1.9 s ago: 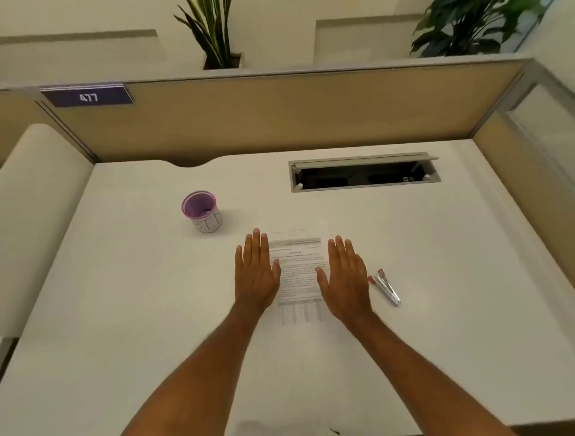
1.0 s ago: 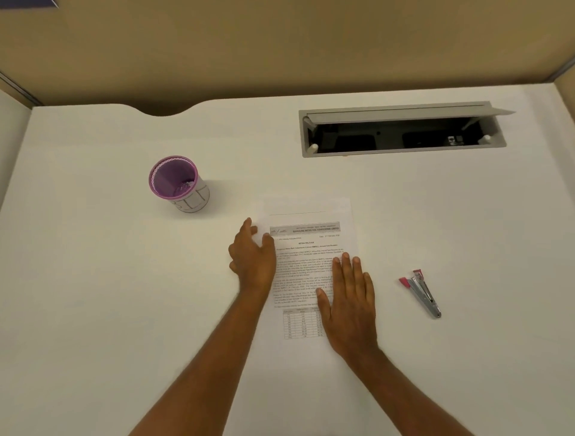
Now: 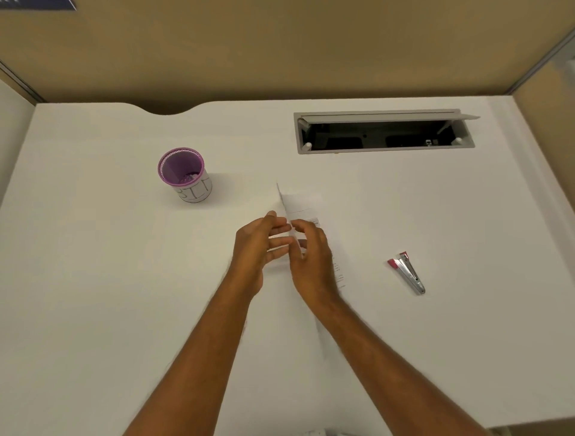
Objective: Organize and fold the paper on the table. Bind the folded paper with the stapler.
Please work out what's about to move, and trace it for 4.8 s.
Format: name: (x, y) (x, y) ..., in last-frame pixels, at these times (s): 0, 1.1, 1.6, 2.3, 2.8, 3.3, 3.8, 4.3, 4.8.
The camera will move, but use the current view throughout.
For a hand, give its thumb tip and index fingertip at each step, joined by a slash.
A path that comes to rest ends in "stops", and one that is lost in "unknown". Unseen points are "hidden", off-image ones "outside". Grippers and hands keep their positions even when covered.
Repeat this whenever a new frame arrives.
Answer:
stack of printed white paper sheets: (310, 265) (313, 289) (329, 296) (338, 304) (354, 291) (359, 289) stops
small silver and pink stapler: (408, 273) (408, 273) (408, 273) (414, 262) (330, 265) stops
left hand: (272, 213)/(283, 219) (302, 221)/(302, 208) (300, 238)/(300, 238) (295, 246)/(295, 247) (307, 251)/(304, 254) (310, 251)/(311, 255) stops
right hand: (290, 240)/(292, 223) (321, 238)/(313, 230) (364, 250)/(368, 232) (419, 268)/(428, 260) (318, 260)/(326, 255) (322, 259)/(328, 252) (326, 261)/(330, 249) (325, 261)/(326, 253) (324, 260)/(324, 252)

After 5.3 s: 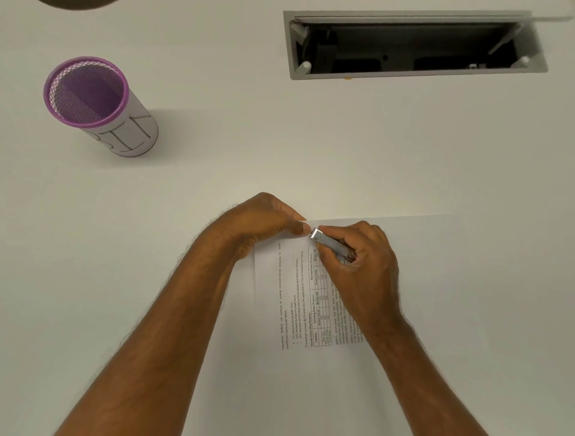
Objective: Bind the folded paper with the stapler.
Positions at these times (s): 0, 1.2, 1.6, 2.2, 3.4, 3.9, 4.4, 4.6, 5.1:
small silver and pink stapler: (333, 245) (337, 238) (357, 226) (337, 246) (335, 246) (332, 247) (330, 251) (319, 266) (364, 226)
right hand: (320, 243)/(324, 231) (322, 232)/(327, 218) (345, 217)/(343, 212) (327, 245)/(327, 228) (322, 245)/(323, 225) (320, 245)/(320, 225) (316, 252)/(314, 233) (306, 264)/(301, 251) (344, 229)/(347, 204)

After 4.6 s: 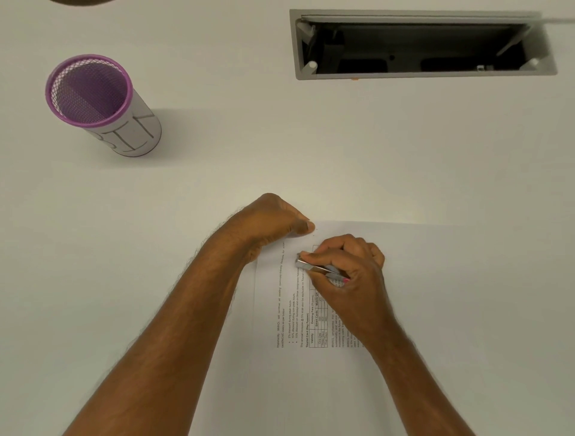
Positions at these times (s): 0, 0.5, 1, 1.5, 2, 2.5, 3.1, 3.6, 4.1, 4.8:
stack of printed white paper sheets: (367, 291) (369, 298) (395, 234) (410, 240) (356, 308) (357, 304) stops
small silver and pink stapler: (323, 271) (371, 232) (473, 212) (380, 326) (325, 268) (318, 267) (324, 264) (322, 264) (326, 267) (322, 263)
left hand: (313, 227)/(309, 225) (318, 230)/(323, 234) (363, 177)/(354, 168) (336, 217)/(359, 219) (294, 237)/(305, 242) (295, 232)/(303, 237) (294, 231)/(307, 239) stops
right hand: (310, 268)/(305, 254) (351, 233)/(354, 208) (437, 204)/(462, 221) (347, 314)/(376, 285) (315, 266)/(321, 252) (309, 266)/(316, 252) (312, 262)/(318, 243) (313, 261)/(322, 239) (315, 264)/(324, 243) (312, 260)/(319, 238)

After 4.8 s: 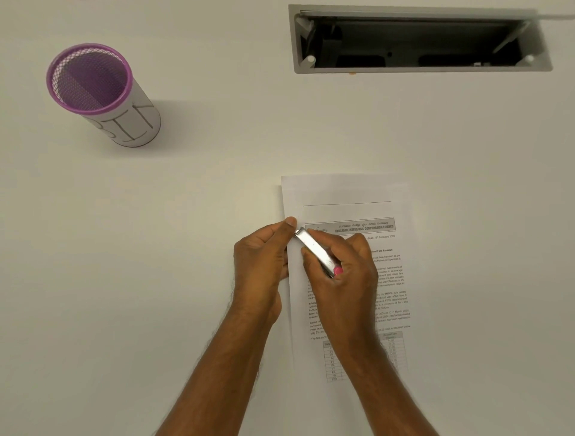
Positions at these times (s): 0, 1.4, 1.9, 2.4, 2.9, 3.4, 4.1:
small silver and pink stapler: (319, 252) (317, 245) (311, 242) (311, 242) (317, 240) (353, 242) (325, 253)
right hand: (308, 250)/(316, 227) (307, 238)/(316, 221) (299, 235)/(311, 220) (301, 233)/(312, 222) (308, 233)/(318, 220) (339, 230)/(343, 221) (315, 250)/(325, 229)

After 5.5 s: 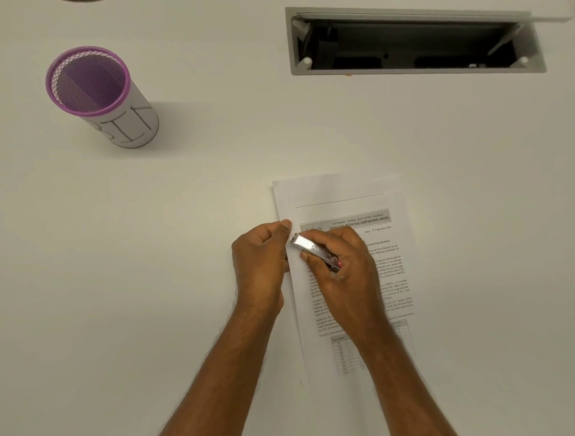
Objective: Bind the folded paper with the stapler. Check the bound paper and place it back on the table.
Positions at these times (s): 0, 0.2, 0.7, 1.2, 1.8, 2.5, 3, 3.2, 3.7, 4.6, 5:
stack of printed white paper sheets: (354, 282) (356, 282) (354, 285) (352, 285) (347, 280) (337, 262) (387, 152) (447, 134) (354, 294) (370, 327) (361, 316)
small silver and pink stapler: (316, 252) (336, 247) (367, 258) (431, 242) (443, 255) stops
left hand: (285, 219)/(293, 223) (287, 219)/(294, 223) (288, 221)/(297, 223) (289, 214)/(294, 218) (281, 212)/(281, 216) (289, 203)/(297, 199) (277, 54)/(324, 42) unknown
right hand: (307, 249)/(308, 226) (322, 244)/(328, 223) (362, 238)/(352, 241) (429, 242)/(433, 226) (328, 265)/(361, 225) (364, 245)/(412, 210) (474, 187)/(483, 158) (542, 201)/outside (413, 301)/(410, 286) (423, 317)/(423, 317) (410, 315)/(407, 309)

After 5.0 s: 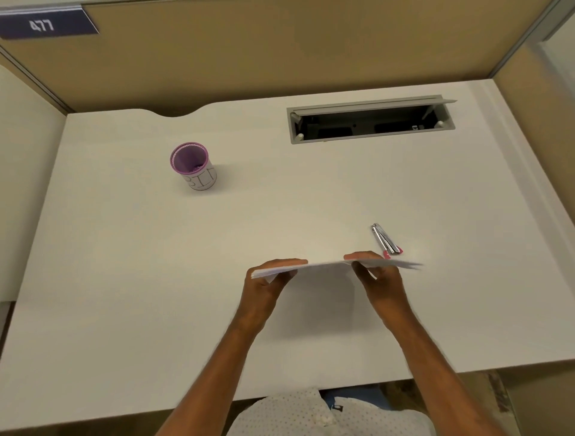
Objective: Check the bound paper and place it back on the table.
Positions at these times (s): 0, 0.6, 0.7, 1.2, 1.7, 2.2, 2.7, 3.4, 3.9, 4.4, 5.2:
stack of printed white paper sheets: (328, 264) (342, 279) (346, 275) (345, 269) stops
left hand: (292, 267)/(297, 259) (305, 273)/(304, 280) (303, 270)/(304, 278) (301, 265)/(298, 274) (276, 256)/(272, 253) (257, 249)/(243, 232) (256, 249)/(242, 232) (255, 248)/(243, 231) (213, 169)/(168, 161) (208, 164)/(173, 155) (319, 228)/(307, 200)
right hand: (354, 263)/(349, 257) (378, 285)/(381, 278) (381, 283)/(386, 276) (374, 281)/(386, 267) (315, 251)/(313, 240) (284, 228)/(279, 225) (281, 229)/(281, 227) (279, 231)/(281, 232) (205, 153)/(206, 153) (195, 151)/(197, 146) (319, 266)/(332, 249)

